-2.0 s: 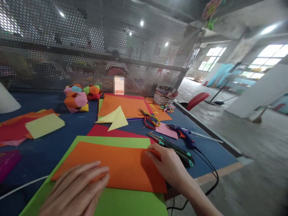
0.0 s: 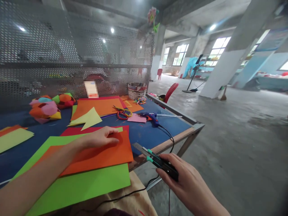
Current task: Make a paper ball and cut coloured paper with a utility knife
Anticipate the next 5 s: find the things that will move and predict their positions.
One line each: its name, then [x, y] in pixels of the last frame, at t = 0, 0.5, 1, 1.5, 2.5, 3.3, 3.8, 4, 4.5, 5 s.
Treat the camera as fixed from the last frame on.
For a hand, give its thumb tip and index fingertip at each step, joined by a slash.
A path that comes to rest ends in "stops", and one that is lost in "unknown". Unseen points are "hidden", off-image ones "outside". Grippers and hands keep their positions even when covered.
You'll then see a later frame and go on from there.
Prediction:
folded orange paper sheet: [88, 156] [88, 157] [79, 155] [79, 155] [78, 154] [79, 154] [78, 154] [78, 155] [77, 154] [79, 165]
black and green utility knife: [158, 162] [156, 162] [156, 158] [155, 156] [155, 166] [152, 163] [150, 165] [149, 165] [146, 166] [147, 164]
left hand: [122, 142]/[116, 142] [122, 135]/[116, 139] [117, 135]/[117, 133] [119, 138]/[118, 135] [119, 136]/[119, 136] [123, 151]/[132, 144] [123, 150]/[132, 143] [124, 151]/[132, 143] [124, 151]/[132, 144] [114, 148]/[110, 133]
right hand: [159, 168]/[157, 162] [157, 168]/[154, 163] [156, 164]/[154, 159] [156, 162]/[152, 156] [157, 172]/[154, 168] [155, 170]/[153, 167] [153, 172]/[148, 168] [152, 173]/[147, 168] [148, 174]/[146, 173] [149, 171]/[147, 168]

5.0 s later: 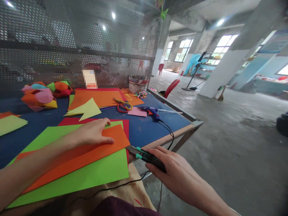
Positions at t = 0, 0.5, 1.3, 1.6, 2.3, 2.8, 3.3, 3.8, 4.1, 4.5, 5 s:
folded orange paper sheet: [76, 156] [86, 156] [88, 158] [87, 158] [88, 157] [87, 158] [88, 158] [88, 158] [88, 158] stops
black and green utility knife: [147, 157] [156, 149] [158, 149] [157, 149] [157, 152] [153, 155] [151, 156] [150, 155] [148, 157] [145, 159] [141, 163]
left hand: [114, 140]/[109, 125] [123, 130]/[118, 131] [130, 149]/[139, 140] stops
right hand: [148, 164]/[147, 161] [158, 155]/[152, 147] [160, 153]/[152, 148] [160, 154]/[152, 149] [158, 157]/[153, 155] [156, 161]/[152, 161] [153, 163]/[147, 158] [153, 163]/[146, 157] [152, 164]/[148, 162] [149, 167]/[145, 164] [144, 171]/[138, 163]

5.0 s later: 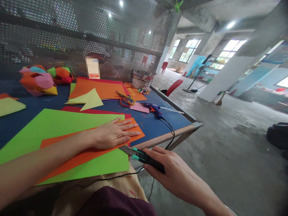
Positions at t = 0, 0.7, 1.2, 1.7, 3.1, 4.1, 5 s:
black and green utility knife: [142, 157] [139, 157] [142, 151] [143, 150] [141, 156] [136, 159] [141, 149]
left hand: [132, 139]/[141, 134] [124, 143]/[133, 138] [124, 141]/[132, 134] [125, 142]/[135, 132] [115, 149]/[131, 139] [115, 139]/[126, 127] [114, 135]/[121, 121]
right hand: [145, 165]/[139, 157] [142, 164]/[137, 160] [144, 159]/[139, 155] [145, 157]/[138, 143] [142, 163]/[134, 149] [138, 166]/[131, 149] [144, 156]/[136, 141]

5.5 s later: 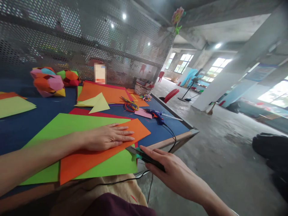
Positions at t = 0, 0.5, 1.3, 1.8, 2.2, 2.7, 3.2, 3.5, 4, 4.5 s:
black and green utility knife: [145, 157] [145, 159] [143, 160] [142, 162] [141, 162] [139, 163] [138, 165] [137, 165] [135, 165] [133, 167]
right hand: [148, 164]/[138, 146] [147, 165]/[137, 149] [146, 167]/[136, 151] [145, 168]/[134, 152] [143, 169]/[133, 152] [142, 170]/[131, 153] [141, 170]/[131, 153] [140, 171]/[129, 153] [139, 172]/[126, 157] [136, 173]/[125, 157]

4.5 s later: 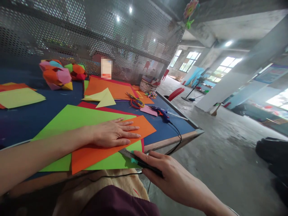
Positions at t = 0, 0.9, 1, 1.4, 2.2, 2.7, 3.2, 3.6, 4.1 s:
black and green utility knife: [140, 162] [139, 161] [139, 161] [138, 164] [132, 166] [132, 168] [129, 169] [128, 170] [126, 171]
left hand: [131, 142]/[141, 137] [116, 164]/[129, 144] [116, 164]/[130, 144] [116, 164]/[129, 144] [118, 154]/[129, 143] [116, 148]/[129, 141] stops
right hand: [143, 168]/[132, 152] [141, 168]/[130, 151] [141, 168]/[130, 151] [140, 170]/[129, 152] [136, 173]/[124, 155] [135, 174]/[124, 156] [133, 175]/[122, 157] [131, 177]/[120, 159] [129, 179]/[117, 160]

